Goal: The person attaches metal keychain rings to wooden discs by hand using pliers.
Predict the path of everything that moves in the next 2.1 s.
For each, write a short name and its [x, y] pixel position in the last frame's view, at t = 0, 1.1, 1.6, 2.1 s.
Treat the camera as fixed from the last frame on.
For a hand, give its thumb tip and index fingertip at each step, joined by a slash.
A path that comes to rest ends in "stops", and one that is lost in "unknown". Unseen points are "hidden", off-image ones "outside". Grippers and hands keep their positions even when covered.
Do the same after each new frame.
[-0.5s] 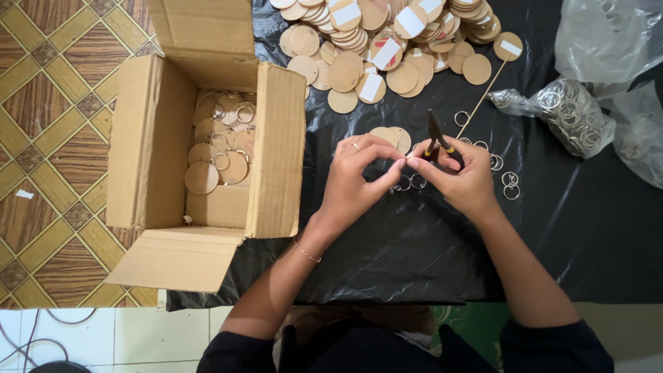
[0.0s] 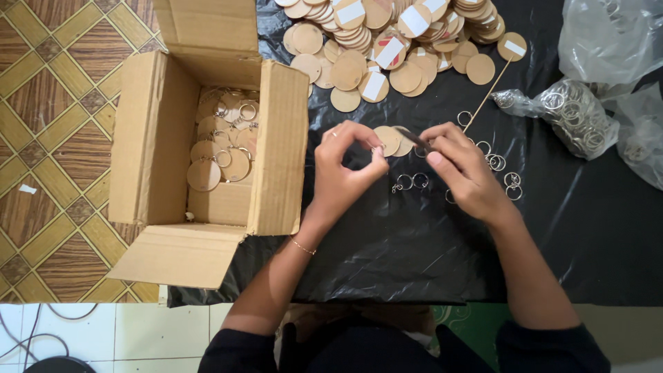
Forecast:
right hand: [433, 148]/[432, 166] [429, 146]/[434, 147] [429, 146]/[435, 146] [431, 147]/[439, 144]

